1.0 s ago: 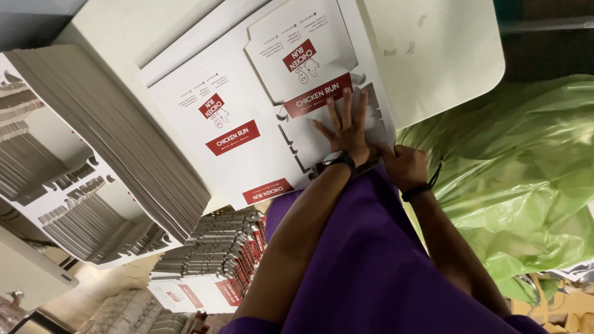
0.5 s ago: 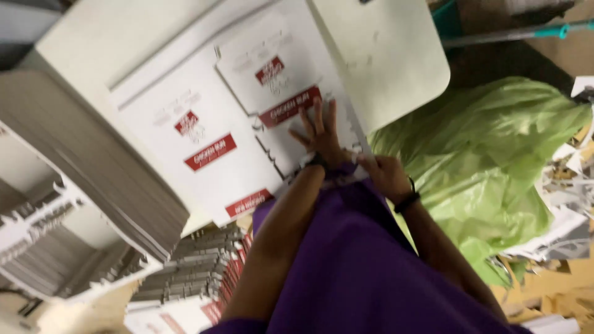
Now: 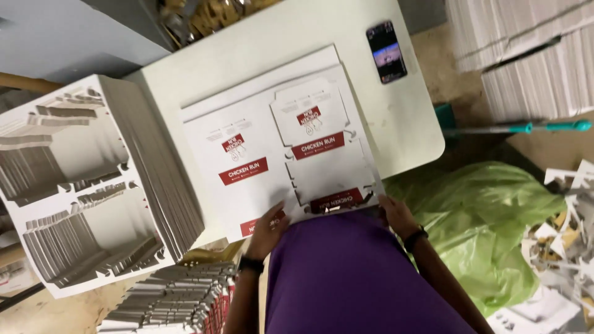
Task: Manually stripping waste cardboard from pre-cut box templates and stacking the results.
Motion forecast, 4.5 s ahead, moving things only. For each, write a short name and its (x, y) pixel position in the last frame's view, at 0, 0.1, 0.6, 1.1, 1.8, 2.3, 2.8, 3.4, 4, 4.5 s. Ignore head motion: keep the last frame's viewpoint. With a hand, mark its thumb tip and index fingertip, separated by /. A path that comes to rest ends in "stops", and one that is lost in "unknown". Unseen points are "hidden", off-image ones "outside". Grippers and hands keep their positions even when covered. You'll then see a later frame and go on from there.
Chicken Run die-cut box blank: (318, 148) (318, 148) (318, 148) (318, 148) (320, 149) (322, 147) (324, 140) (461, 174) (441, 126) (265, 203)
printed cardboard sheet with waste border: (280, 156) (278, 157) (270, 171) (270, 180) (269, 177) (271, 175) (275, 176) (269, 164) (289, 178) (289, 178)
left hand: (290, 216)/(284, 202) (266, 229)/(262, 219) (346, 208)/(344, 192) (350, 201)/(345, 185) (334, 208)/(331, 184) (318, 207)/(317, 187) (312, 204)/(307, 177) (347, 203)/(341, 174) (379, 159)/(400, 147) (236, 301)/(228, 285)
right hand: (380, 194)/(381, 213) (380, 195)/(379, 210) (368, 193)/(369, 215) (352, 195)/(363, 214) (336, 208)/(341, 200) (354, 193)/(356, 201) (355, 179)/(365, 178) (541, 215)/(540, 194) (567, 161)/(563, 172) (354, 166)/(352, 180)

